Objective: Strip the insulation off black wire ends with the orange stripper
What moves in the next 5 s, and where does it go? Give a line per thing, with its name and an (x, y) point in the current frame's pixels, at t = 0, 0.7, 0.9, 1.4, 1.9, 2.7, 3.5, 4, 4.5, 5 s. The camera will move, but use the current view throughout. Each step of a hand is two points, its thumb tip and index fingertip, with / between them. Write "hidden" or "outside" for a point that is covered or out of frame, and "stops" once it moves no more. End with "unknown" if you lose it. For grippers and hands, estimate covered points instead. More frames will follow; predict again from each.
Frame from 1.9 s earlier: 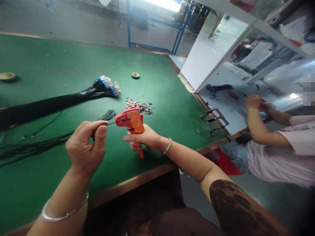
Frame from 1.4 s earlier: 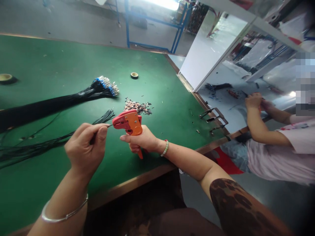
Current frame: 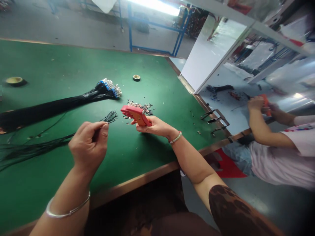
orange and red wire stripper: (138, 117) (132, 121) (132, 123) (131, 124) (131, 120) (130, 123) (132, 121) stops
left hand: (107, 126)/(108, 125) (110, 127)/(112, 128) (112, 129)/(114, 132) (109, 130)/(111, 135) (108, 129)/(109, 130) (104, 124)/(105, 124) (105, 126)/(107, 126) stops
right hand: (137, 130)/(133, 127) (137, 131)/(127, 137) (136, 132)/(129, 140) (133, 135)/(133, 142) (133, 130)/(134, 141) (131, 136)/(130, 141) (135, 135)/(130, 139) (135, 134)/(131, 138) (133, 135)/(134, 139) (129, 134)/(132, 139)

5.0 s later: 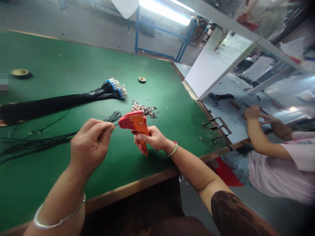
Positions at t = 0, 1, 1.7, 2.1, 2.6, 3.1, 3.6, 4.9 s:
orange and red wire stripper: (138, 124) (153, 111) (155, 109) (156, 109) (142, 117) (148, 113) (145, 117) (157, 107)
single black wire: (116, 125) (128, 129) (129, 130) (133, 131) (133, 133) (131, 132) (135, 134) (127, 131)
thin bundle of black wires: (58, 140) (58, 140) (58, 140) (58, 140) (58, 140) (58, 140) (58, 140) (51, 137)
left hand: (113, 128)/(115, 128) (122, 133)/(123, 131) (124, 135)/(127, 132) (128, 136)/(131, 132) (130, 136)/(132, 134) (127, 136)/(130, 132) (130, 138)/(133, 134) (93, 122)/(91, 122)
right hand: (135, 137)/(136, 141) (138, 129)/(141, 123) (144, 121)/(146, 119) (143, 123)/(144, 118) (135, 133)/(138, 128) (138, 128)/(142, 125) (136, 132)/(139, 129) (144, 120)/(147, 118)

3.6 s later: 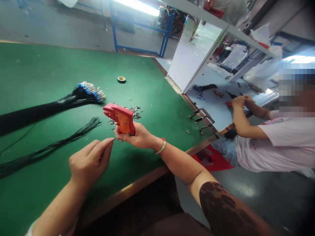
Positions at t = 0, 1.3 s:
orange and red wire stripper: (122, 119) (135, 107)
single black wire: (114, 139) (105, 137)
thin bundle of black wires: (49, 149) (12, 160)
left hand: (109, 144)/(112, 140) (66, 134)/(65, 134)
right hand: (115, 137)/(117, 133) (124, 123)/(127, 120)

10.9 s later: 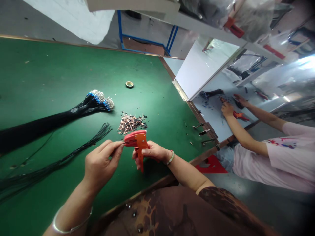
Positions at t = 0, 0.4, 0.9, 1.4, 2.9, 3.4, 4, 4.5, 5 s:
orange and red wire stripper: (139, 142) (139, 143) (138, 142) (151, 130) (150, 133) (150, 133) (148, 133) (147, 131) (159, 129)
single black wire: (124, 142) (124, 144) (124, 143) (134, 139) (144, 138) (144, 139) (143, 139) (139, 140) (116, 134)
left hand: (122, 146)/(124, 145) (123, 147)/(124, 147) (122, 146)/(124, 146) (134, 144)/(133, 142) (145, 142)/(141, 150) (145, 143)/(141, 150) (144, 143)/(141, 145) (137, 144)/(137, 142) (113, 140)/(113, 135)
right hand: (143, 152)/(134, 156) (140, 154)/(137, 157) (138, 153)/(138, 157) (145, 146)/(140, 143) (143, 147)/(144, 144) (140, 147)/(144, 146) (140, 144)/(144, 150) (136, 142)/(145, 146) (148, 138)/(148, 134)

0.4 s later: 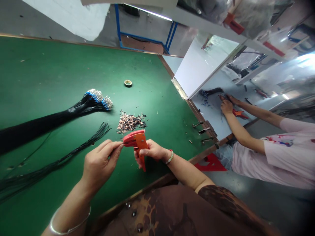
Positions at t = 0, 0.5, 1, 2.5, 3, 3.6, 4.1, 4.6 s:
orange and red wire stripper: (138, 142) (137, 142) (149, 129) (149, 132) (148, 132) (147, 132) (146, 130) (158, 128)
single black wire: (123, 143) (122, 142) (133, 138) (143, 137) (143, 138) (142, 139) (138, 139) (115, 133)
left hand: (121, 146)/(123, 146) (121, 145)/(123, 146) (132, 143)/(132, 141) (144, 141)/(140, 149) (143, 142)/(139, 150) (143, 142)/(140, 144) (136, 143)/(136, 141) (111, 139)/(112, 134)
right hand: (139, 153)/(136, 156) (137, 152)/(137, 156) (144, 145)/(139, 142) (142, 146)/(143, 143) (139, 146)/(143, 145) (138, 143)/(143, 149) (135, 141)/(144, 145) (147, 137)/(147, 133)

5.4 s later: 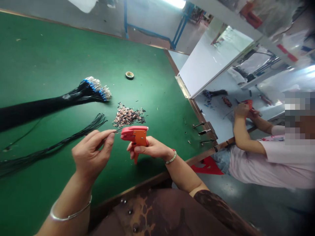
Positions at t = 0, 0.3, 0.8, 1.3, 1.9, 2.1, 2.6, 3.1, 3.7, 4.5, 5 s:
orange and red wire stripper: (138, 137) (137, 137) (138, 138) (138, 139) (141, 133) (142, 132) (139, 130) (152, 125) (154, 124) (149, 120) (155, 122)
single black wire: (116, 131) (115, 134) (119, 138) (120, 140) (109, 134) (121, 130) (120, 130) (127, 133) (131, 136) (124, 133) (123, 132)
left hand: (112, 135)/(115, 133) (112, 136)/(115, 138) (116, 140)/(118, 141) (116, 142)/(120, 143) (110, 136)/(111, 126) (119, 138)/(117, 125) (116, 134)/(119, 134) (122, 139)/(123, 137) (126, 140)/(127, 139) (121, 137)/(121, 136) (119, 136)/(119, 135)
right hand: (134, 150)/(129, 150) (135, 151)/(128, 150) (133, 154)/(128, 152) (130, 155)/(130, 154) (129, 148)/(136, 147) (129, 146)/(137, 144) (126, 144)/(135, 142) (138, 137)/(140, 128) (140, 132)/(143, 127) (142, 129)/(145, 124) (143, 132)/(143, 131)

